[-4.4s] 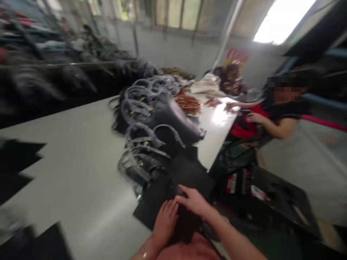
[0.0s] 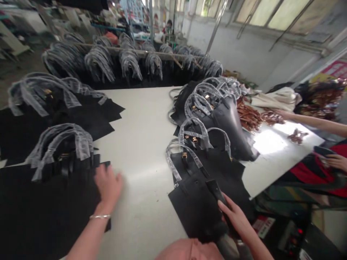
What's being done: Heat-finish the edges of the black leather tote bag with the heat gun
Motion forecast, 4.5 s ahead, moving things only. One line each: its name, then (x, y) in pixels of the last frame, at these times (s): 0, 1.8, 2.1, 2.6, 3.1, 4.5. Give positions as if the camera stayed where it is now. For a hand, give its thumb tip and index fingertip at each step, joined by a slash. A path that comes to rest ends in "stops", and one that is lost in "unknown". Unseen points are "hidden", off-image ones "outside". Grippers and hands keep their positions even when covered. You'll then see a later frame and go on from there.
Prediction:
black heat gun nozzle with hose: (218, 196) (181, 198) (209, 188) (226, 218) (212, 203) (206, 200)
black leather tote bag: (203, 202) (205, 201) (200, 197) (206, 197) (201, 190) (208, 194)
left hand: (120, 173)/(112, 167) (194, 219)/(200, 217) (186, 193)/(193, 190) (187, 164)/(187, 168) (185, 188)/(181, 190) (190, 203)/(184, 192)
right hand: (218, 199)/(219, 193) (180, 202)/(179, 192) (208, 197)/(209, 182) (228, 232)/(227, 210) (217, 221)/(218, 200) (210, 212)/(207, 200)

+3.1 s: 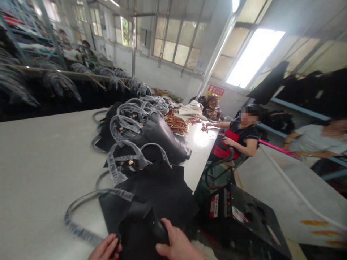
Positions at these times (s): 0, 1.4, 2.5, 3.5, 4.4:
black heat gun nozzle with hose: (157, 228) (147, 232) (146, 240) (150, 189) (148, 202)
black leather tote bag: (144, 220) (148, 222) (148, 220) (146, 223) (148, 227)
left hand: (122, 234)/(122, 238) (129, 252)/(123, 240) (132, 251)/(133, 233) (136, 205)/(135, 196) (130, 207)/(134, 196)
right hand: (162, 249)/(164, 218) (148, 246)/(150, 229) (144, 255)/(143, 240) (143, 189)/(145, 190) (145, 207)/(144, 203)

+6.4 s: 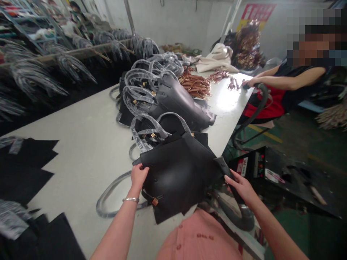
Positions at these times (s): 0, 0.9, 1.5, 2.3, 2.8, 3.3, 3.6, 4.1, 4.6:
black heat gun nozzle with hose: (226, 172) (220, 176) (209, 190) (221, 165) (239, 158) (200, 170) (175, 187) (159, 182) (168, 171)
black leather tote bag: (176, 177) (165, 173) (172, 173) (174, 175) (185, 186) (180, 188) (179, 185) (175, 183) (176, 184)
left hand: (146, 168)/(145, 167) (136, 164)/(135, 164) (155, 170)/(140, 166) (141, 172)/(140, 168) (157, 170)/(153, 166) (150, 179)/(152, 170) (163, 197)/(166, 192) (166, 204)/(169, 194) (171, 193)/(170, 183)
right hand: (225, 176)/(226, 169) (221, 183)/(219, 174) (208, 195)/(204, 187) (220, 174)/(220, 162) (240, 164)/(241, 155) (200, 178)/(202, 167) (177, 193)/(175, 184) (158, 187)/(159, 177) (169, 176)/(170, 171)

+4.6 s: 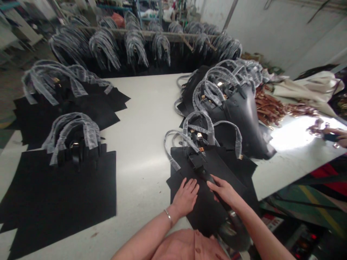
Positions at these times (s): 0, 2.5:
black heat gun nozzle with hose: (206, 176) (216, 166)
black leather tote bag: (206, 191) (201, 186)
left hand: (198, 196)/(200, 186) (203, 179)/(211, 173)
right hand: (208, 181)/(206, 176) (219, 178)/(217, 169)

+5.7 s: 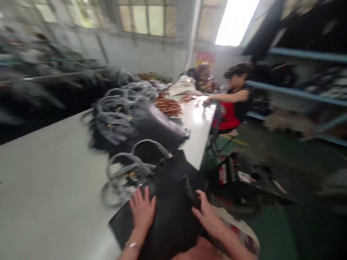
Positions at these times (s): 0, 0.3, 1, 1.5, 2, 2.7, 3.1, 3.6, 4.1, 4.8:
black heat gun nozzle with hose: (191, 193) (168, 192) (167, 183) (167, 180) (174, 172) (163, 166) (163, 166) (159, 195) (140, 208) (131, 220)
black leather tote bag: (163, 213) (159, 231) (156, 222) (157, 218) (158, 217) (155, 219) (154, 219) (158, 220) (156, 223) (157, 216)
left hand: (157, 194)/(152, 186) (149, 207)/(147, 197) (148, 210)/(151, 196) (147, 210)/(151, 196) (147, 209)/(150, 195) (148, 207)/(150, 195) (148, 207)/(150, 195) (146, 220)/(149, 209) (146, 231)/(147, 217) (148, 231)/(150, 224)
right hand: (193, 209)/(193, 191) (171, 200)/(169, 190) (163, 188)/(162, 181) (161, 181)/(164, 182) (172, 175)/(172, 172) (161, 171)/(163, 171) (162, 171)/(162, 169) (162, 204)/(162, 192) (142, 216)/(140, 204) (129, 229)/(130, 218)

